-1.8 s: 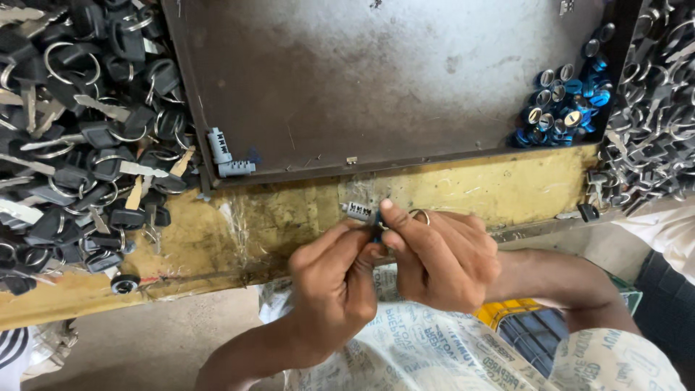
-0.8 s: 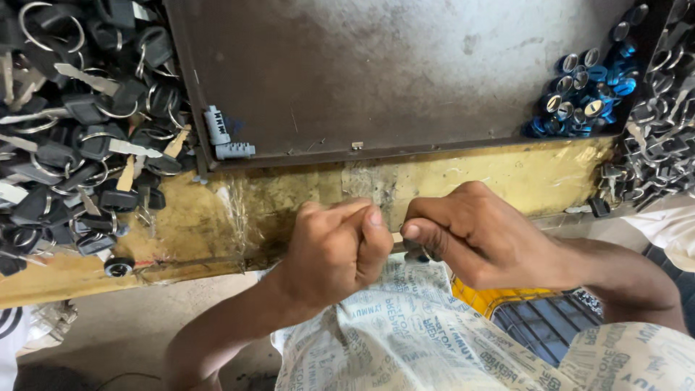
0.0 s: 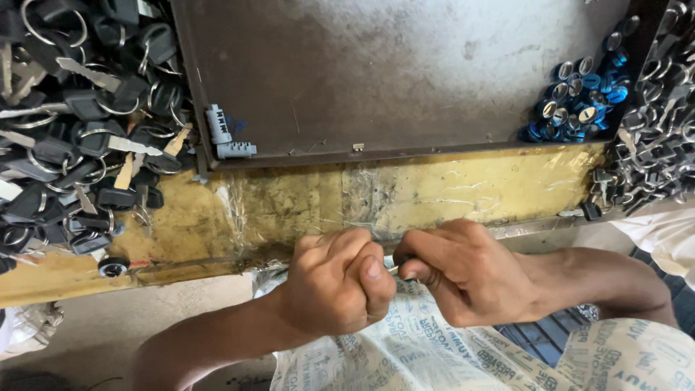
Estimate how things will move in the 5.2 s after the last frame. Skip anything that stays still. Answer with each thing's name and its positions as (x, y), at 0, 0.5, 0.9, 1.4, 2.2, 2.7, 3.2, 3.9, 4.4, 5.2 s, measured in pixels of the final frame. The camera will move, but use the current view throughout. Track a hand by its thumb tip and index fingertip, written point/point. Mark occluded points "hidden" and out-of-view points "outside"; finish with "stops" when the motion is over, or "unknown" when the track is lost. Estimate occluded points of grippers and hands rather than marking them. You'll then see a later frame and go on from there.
grey lock cylinder with blue cap: (388, 262) (371, 238) (363, 233) (372, 222) hidden hidden hidden hidden hidden hidden
black keys on a ring with a lock cylinder: (403, 266) (401, 249) (393, 233) (408, 214) hidden hidden hidden hidden hidden hidden
tiny metal lock part: hidden hidden hidden hidden hidden hidden hidden (390, 191) (360, 188) (354, 185)
left hand: (377, 253)/(361, 276) (354, 205)/(342, 252) (344, 198)/(334, 238) (349, 220)/(359, 232) (281, 220)/(328, 241) (314, 199)/(334, 236) (378, 187)/(387, 194) (382, 192)/(381, 184) (357, 192)/(365, 191) (348, 192)/(355, 193)
right hand: (410, 268)/(416, 269) (409, 235)/(421, 255) (399, 239)/(400, 235) (415, 242)/(421, 212) outside outside (524, 13)/(514, 16) (428, 29)/(419, 1) (476, 17)/(472, 18) (512, 8)/(491, 19)

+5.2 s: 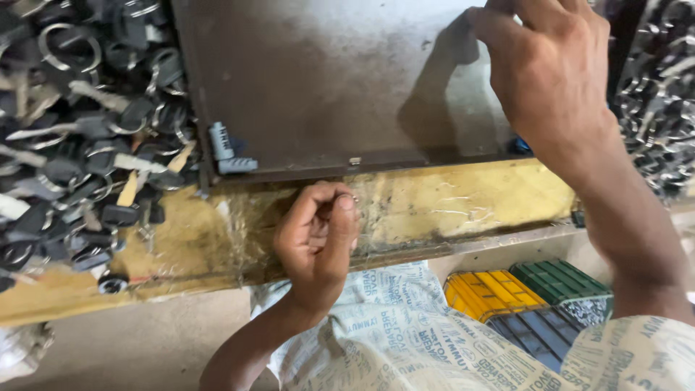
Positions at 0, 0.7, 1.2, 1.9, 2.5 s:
tiny metal lock part: (353, 198) (364, 199) (387, 196) (426, 214) (429, 216)
left hand: (347, 204)/(354, 205) (359, 201)/(365, 202) (383, 198)/(387, 200) (419, 216)/(415, 219) (419, 218)/(419, 221)
right hand: (498, 29)/(479, 39) (526, 32)/(522, 32) (452, 100)/(459, 105) (431, 218)/(432, 212) (434, 215)/(439, 208)

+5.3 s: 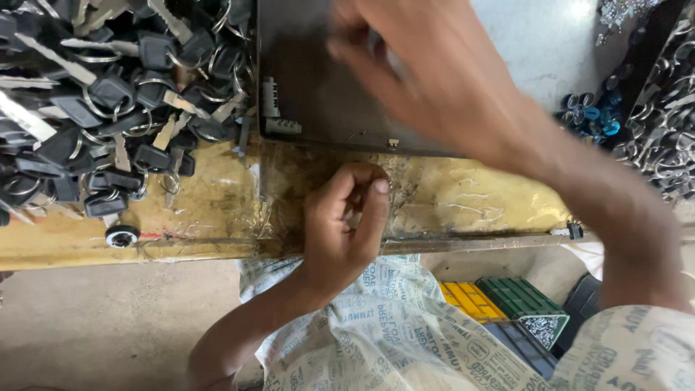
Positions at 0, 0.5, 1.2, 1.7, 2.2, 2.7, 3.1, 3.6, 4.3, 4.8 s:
grey slotted lock cylinder: (282, 127) (282, 127) (282, 127) (282, 127) (322, 123) (400, 89) (426, 205) (431, 218) (414, 223) (418, 225)
grey slotted lock cylinder: (270, 98) (270, 98) (270, 98) (270, 98) (305, 81) (337, 58) stops
tiny metal lock part: (388, 182) (426, 205) (413, 190) (360, 198) (371, 199) (368, 198) (415, 198) (419, 200) hidden hidden
left hand: (385, 185)/(390, 188) (408, 206)/(423, 200) (419, 186)/(424, 177) (348, 200)/(361, 197) (360, 202)/(367, 205) (359, 198)/(366, 202) (400, 203)/(411, 211) (407, 205)/(411, 212) (403, 217)/(392, 213) (436, 240)/(419, 217)

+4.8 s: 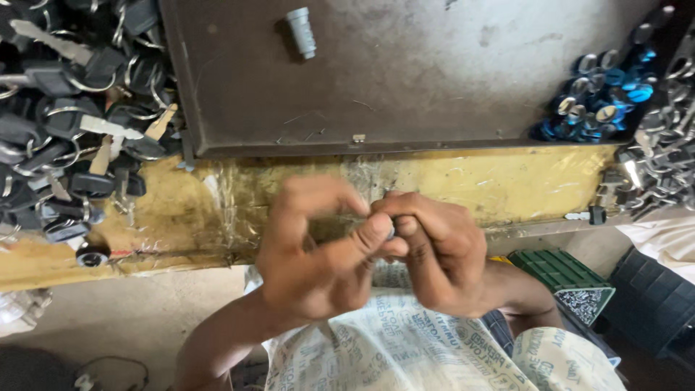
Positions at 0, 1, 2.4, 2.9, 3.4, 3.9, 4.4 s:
grey slotted lock cylinder: (388, 230) (374, 207) hidden (362, 208) (370, 200) (378, 215) (374, 214)
blue lock cap: hidden (532, 58) hidden (361, 203) (370, 196) (380, 211) (377, 210)
pair of black keys on a ring: hidden hidden hidden hidden hidden (457, 166) (429, 197)
left hand: (405, 249)/(384, 225) (370, 206)/(370, 196) (423, 268)/(427, 241) (373, 206)/(369, 190) (378, 201)/(373, 183) (384, 221)/(386, 195) (370, 215)/(380, 200)
right hand: (405, 221)/(385, 217) (577, 62)/(566, 44) (418, 269)/(442, 249) unknown

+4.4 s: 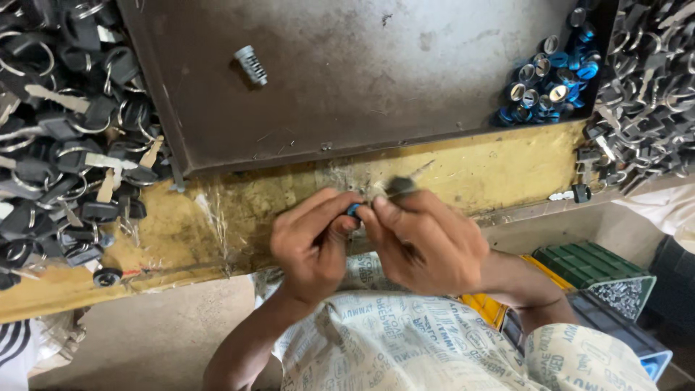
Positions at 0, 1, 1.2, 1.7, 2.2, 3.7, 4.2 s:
grey slotted lock cylinder: (351, 213) (376, 190) (378, 189) (372, 189) stops
blue lock cap: (354, 210) (386, 188) stops
pair of black keys on a ring: (395, 190) (405, 179) stops
left hand: (347, 215)/(357, 200) (375, 202)/(371, 189) (378, 203)/(378, 189) (323, 198)/(335, 195) (320, 206)/(328, 203) (319, 200)/(327, 199) (334, 199)/(338, 203)

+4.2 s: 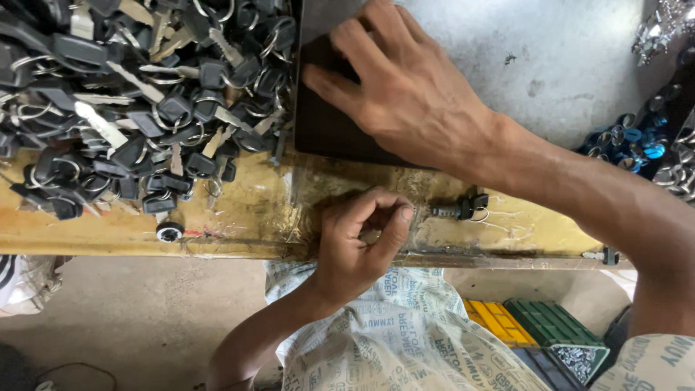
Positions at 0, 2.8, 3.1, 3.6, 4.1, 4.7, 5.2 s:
right hand: (341, 98)/(298, 62) (301, 34)/(329, 35) (312, 48)/(327, 47) (320, 55)/(344, 59) (356, 59)/(371, 53) (421, 207)/(439, 212) (414, 212)/(433, 219)

